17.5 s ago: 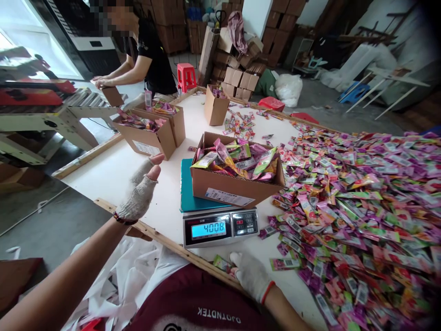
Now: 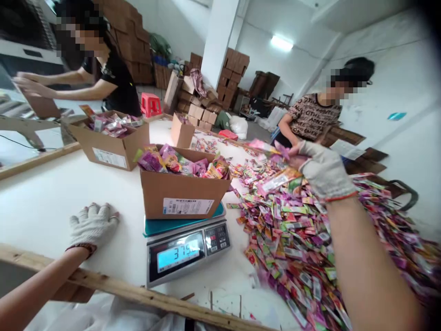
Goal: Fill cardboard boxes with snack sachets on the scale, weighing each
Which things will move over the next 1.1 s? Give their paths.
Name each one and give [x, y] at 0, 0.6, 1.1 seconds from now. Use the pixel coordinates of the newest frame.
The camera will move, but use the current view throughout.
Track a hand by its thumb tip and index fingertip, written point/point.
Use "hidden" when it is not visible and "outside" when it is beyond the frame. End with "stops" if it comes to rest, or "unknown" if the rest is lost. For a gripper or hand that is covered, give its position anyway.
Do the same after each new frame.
handful of colourful sachets: [277, 160] [199, 145] hidden
orange and pink sachet: [281, 179] [201, 214] [207, 282]
left hand: [114, 212]/[106, 207] [113, 214]/[105, 206] [116, 191]/[98, 180]
right hand: [286, 159]/[285, 157] [197, 151]/[182, 143] [256, 222]/[254, 223]

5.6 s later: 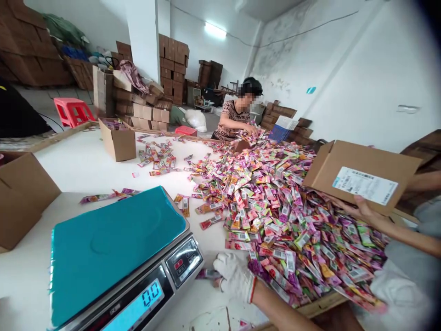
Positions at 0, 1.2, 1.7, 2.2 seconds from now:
open labelled cardboard box of sachets: [360, 177] [360, 177] [307, 198] [64, 253]
right hand: [216, 283]/[217, 271] [267, 220]/[267, 203] [303, 172]/[315, 167] [149, 213]/[163, 204]

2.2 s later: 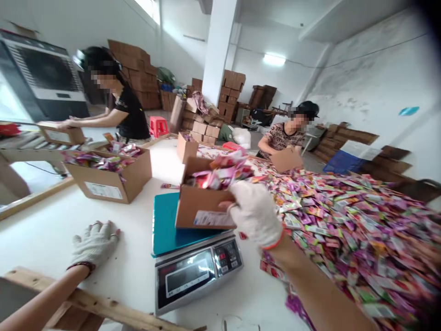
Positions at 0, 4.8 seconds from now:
open labelled cardboard box of sachets: [210, 198] [119, 193]
left hand: [115, 230]/[109, 224] [217, 169]/[202, 170]
right hand: [223, 199]/[231, 196] [238, 166]/[245, 156]

